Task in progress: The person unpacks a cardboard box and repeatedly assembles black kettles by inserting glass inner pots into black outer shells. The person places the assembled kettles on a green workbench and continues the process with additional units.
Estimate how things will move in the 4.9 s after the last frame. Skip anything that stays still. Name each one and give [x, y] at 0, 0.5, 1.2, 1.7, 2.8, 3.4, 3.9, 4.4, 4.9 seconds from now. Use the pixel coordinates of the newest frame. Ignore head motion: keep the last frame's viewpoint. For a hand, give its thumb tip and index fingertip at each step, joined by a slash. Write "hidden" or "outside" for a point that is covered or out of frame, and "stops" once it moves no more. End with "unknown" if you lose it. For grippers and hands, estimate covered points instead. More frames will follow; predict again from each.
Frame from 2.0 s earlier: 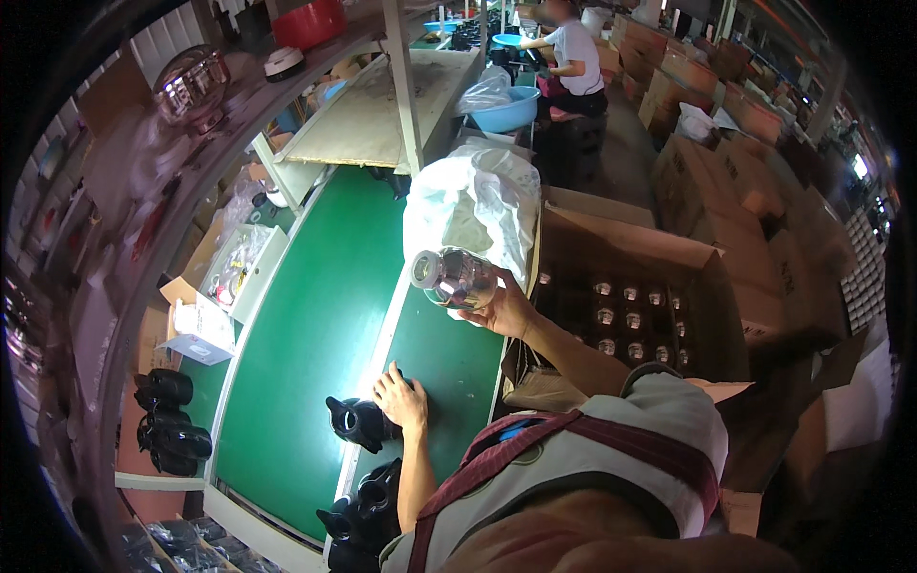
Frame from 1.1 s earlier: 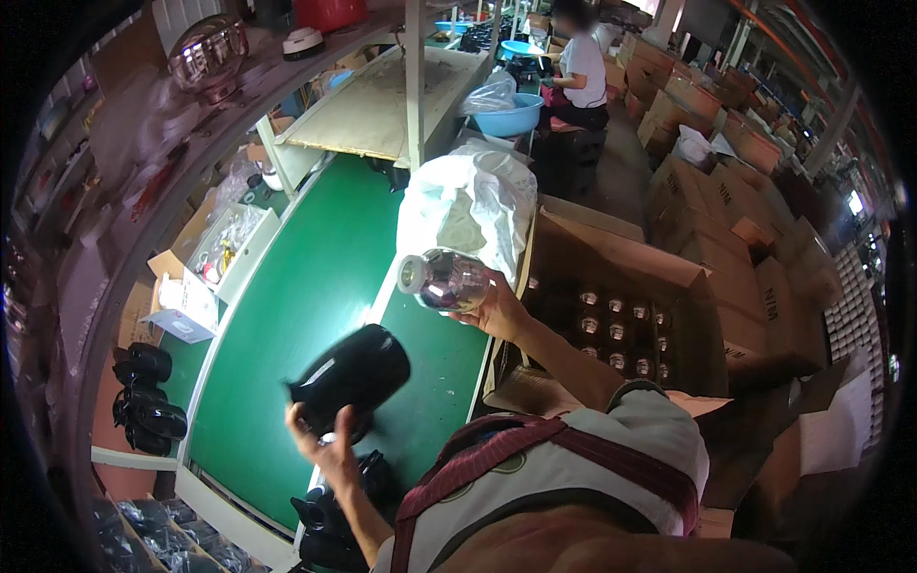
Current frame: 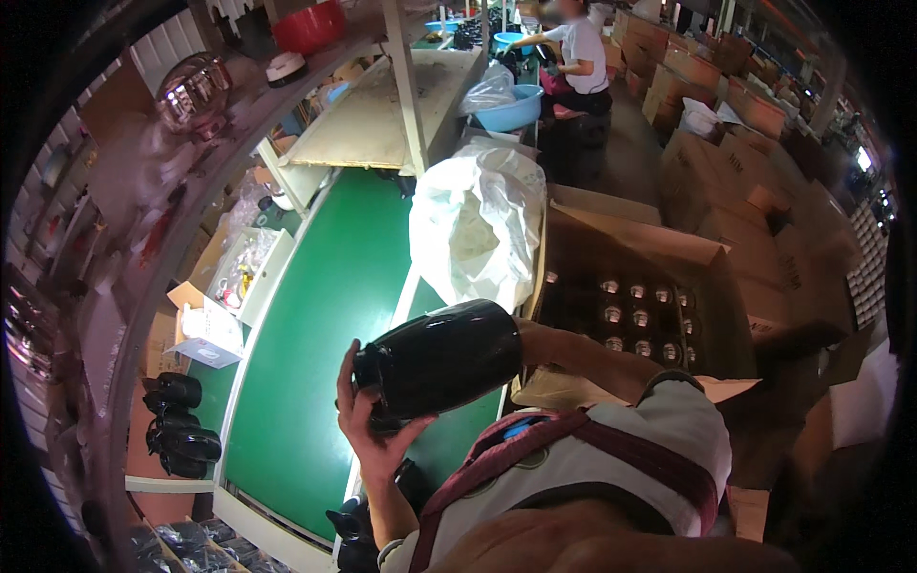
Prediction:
black kettle shell: [437, 361] [432, 366] [411, 351] [399, 339] [365, 320] [338, 275] [341, 243] [358, 181] [365, 180]
left hand: [441, 418]/[388, 396] [444, 411]/[391, 394] [456, 394]/[396, 368] [464, 375]/[394, 351] [428, 353]/[371, 327] [321, 321]/[326, 313] [364, 350]/[347, 347] [378, 402]/[374, 397] [392, 389]/[388, 384]
right hand: [479, 323]/[457, 329] [481, 326]/[460, 330] [447, 325]/[427, 321] unknown

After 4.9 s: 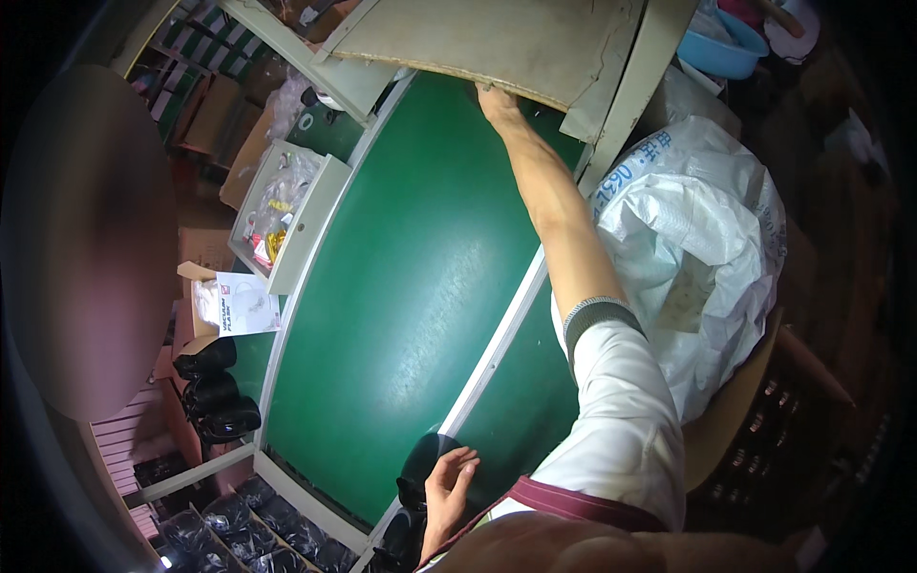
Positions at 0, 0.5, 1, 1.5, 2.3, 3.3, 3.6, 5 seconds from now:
black kettle shell: [489, 106] [503, 108] [518, 110] stops
left hand: [472, 467]/[468, 451] [463, 475]/[452, 460] [434, 447]/[395, 438] [427, 444]/[383, 438] [446, 452]/[421, 442] [445, 450]/[420, 441] [439, 449]/[417, 440] [437, 446]/[414, 438]
right hand: [478, 70]/[487, 68] [477, 109]/[483, 81] [484, 401]/[505, 377] [666, 543]/[696, 496] [663, 514]/[676, 496] [661, 518]/[677, 498] [658, 515]/[673, 491] [651, 519]/[670, 489]

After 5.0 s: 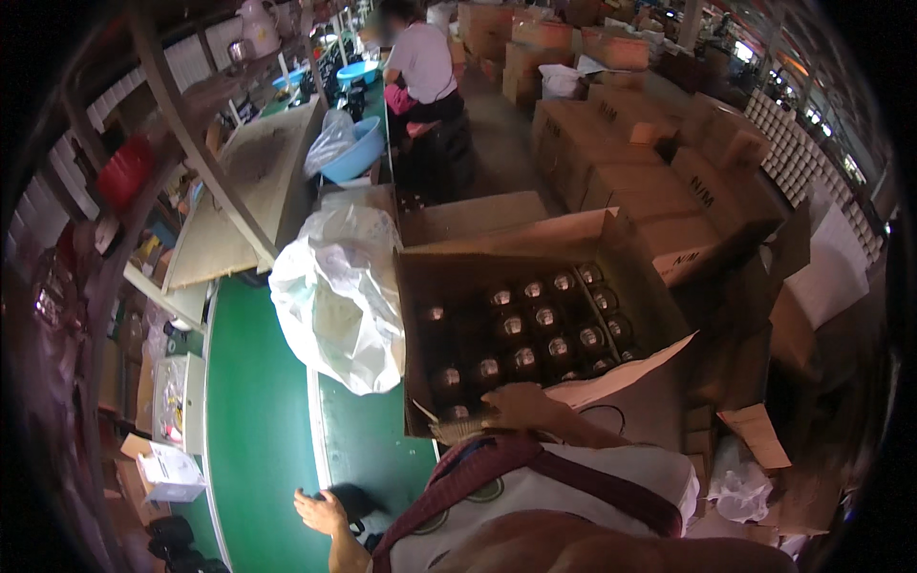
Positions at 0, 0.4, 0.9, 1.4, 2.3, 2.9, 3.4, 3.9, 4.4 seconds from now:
black kettle shell: [348, 506] [348, 506] [348, 506] [348, 506] [348, 506] [348, 506] [348, 506] [348, 506] [322, 503]
silvery glass inner pot: hidden hidden hidden hidden [461, 332] [474, 315] [429, 377] [389, 463] [371, 449]
white sealing ring: hidden hidden hidden hidden hidden [337, 310] [372, 394] [355, 492] [343, 466]
left hand: [321, 494]/[299, 492] [320, 493]/[298, 491] [320, 497]/[297, 495] [326, 489]/[303, 487] [352, 330]/[352, 323] [349, 318]/[347, 319] [357, 395]/[358, 381] [340, 503]/[327, 490] [334, 489]/[310, 500]
right hand: [486, 428]/[487, 401] [487, 421]/[489, 389] [445, 322]/[449, 317] [443, 303]/[444, 288] [499, 317]/[476, 322] [503, 301]/[485, 305] [453, 357]/[434, 359] [406, 454]/[388, 441] [375, 423]/[362, 429]

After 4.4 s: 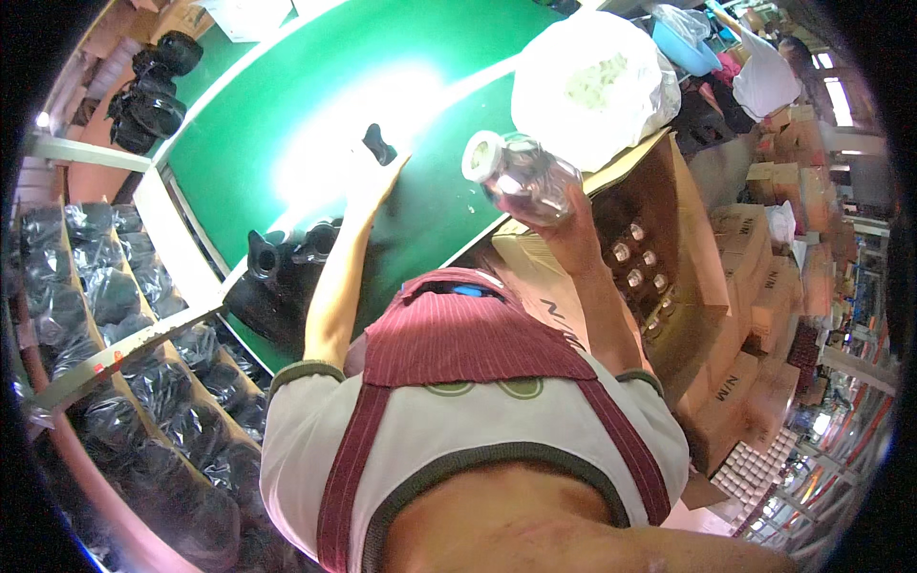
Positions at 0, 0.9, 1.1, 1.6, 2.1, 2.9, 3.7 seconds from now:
black kettle shell: [378, 150] [463, 118] [475, 139] [475, 100] [415, 37] outside outside
silvery glass inner pot: [524, 179] [455, 133] [474, 146] [471, 109] hidden hidden hidden
left hand: [408, 154]/[367, 135] [483, 185]/[453, 52] [479, 190]/[486, 65] [482, 160]/[460, 25] [375, 75]/[339, 65] [393, 181]/[388, 177] [442, 188]/[443, 178]
right hand: [570, 176]/[535, 160] [507, 165]/[483, 124] [534, 152]/[492, 123] [546, 122]/[519, 107] [465, 56]/[472, 23] outside/[556, 0] [500, 68]/[494, 59]

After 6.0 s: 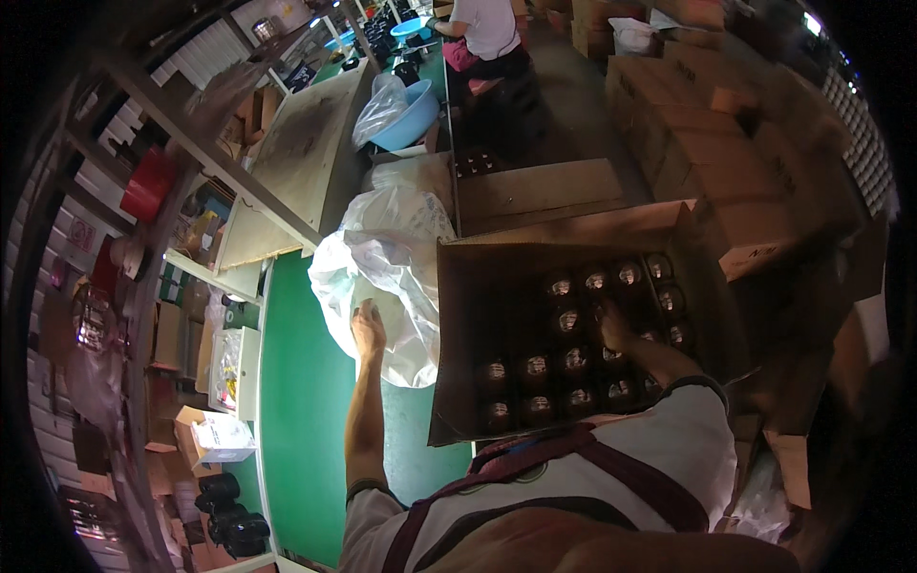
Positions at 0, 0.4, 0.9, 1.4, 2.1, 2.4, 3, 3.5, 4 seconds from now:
black kettle shell: [403, 534] [403, 534] [403, 534] [403, 534] [403, 534] [403, 534] [330, 544] [363, 550] [360, 550]
silvery glass inner pot: [605, 312] [612, 302] [470, 381] [379, 474] [360, 507] [380, 497] [395, 466] [402, 497] [404, 482]
bunch of white sealing rings: hidden [381, 325] [367, 417] [369, 552] [357, 567] [373, 560] outside outside outside
white sealing ring: hidden hidden [358, 392] [337, 521] [332, 534] [361, 507] [373, 470] hidden hidden
left hand: [369, 308]/[364, 299] [383, 317]/[382, 311] [361, 400]/[357, 386] [352, 526]/[335, 518] [339, 548]/[312, 541] [349, 549]/[332, 543] outside outside/[322, 547] [385, 568]/[324, 536]
right hand: [599, 319]/[595, 300] [611, 307]/[610, 283] [498, 388]/[484, 320] [387, 463]/[376, 448] [357, 494]/[355, 490] [373, 481]/[378, 478] [400, 452]/[394, 449] [407, 475]/[396, 475] [414, 457]/[402, 456]

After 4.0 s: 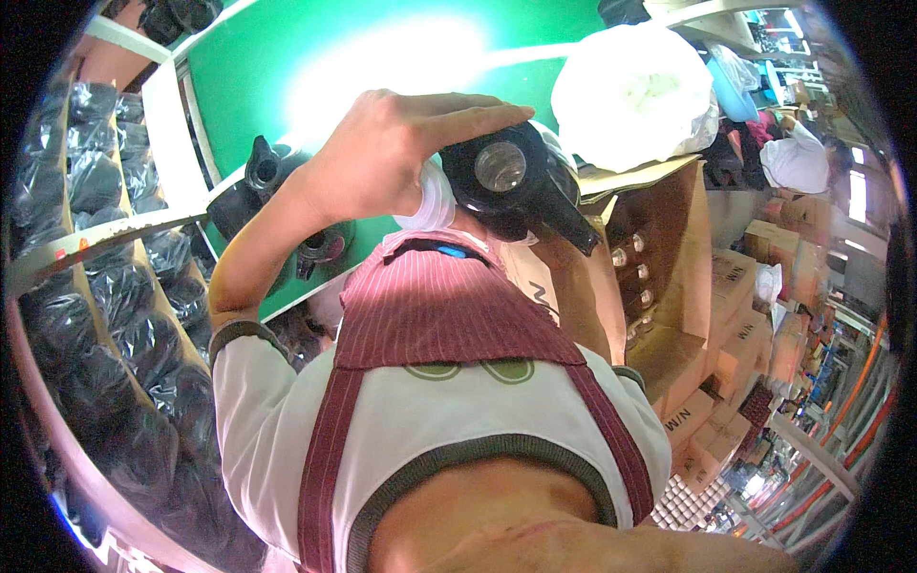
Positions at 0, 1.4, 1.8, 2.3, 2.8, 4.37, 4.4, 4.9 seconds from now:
black kettle shell: [513, 179] outside outside outside stops
bunch of white sealing rings: [428, 198] [422, 174] [436, 158] [429, 162] [411, 185] [417, 180] stops
left hand: [460, 220]/[514, 111] [422, 167]/[429, 162] [434, 153]/[443, 148] [442, 163]/[446, 160] [414, 180]/[417, 175] [420, 176]/[421, 176] stops
right hand: [568, 179]/[544, 158] outside outside outside/[548, 3] [583, 93]/[602, 53] [636, 268]/[620, 274] stops

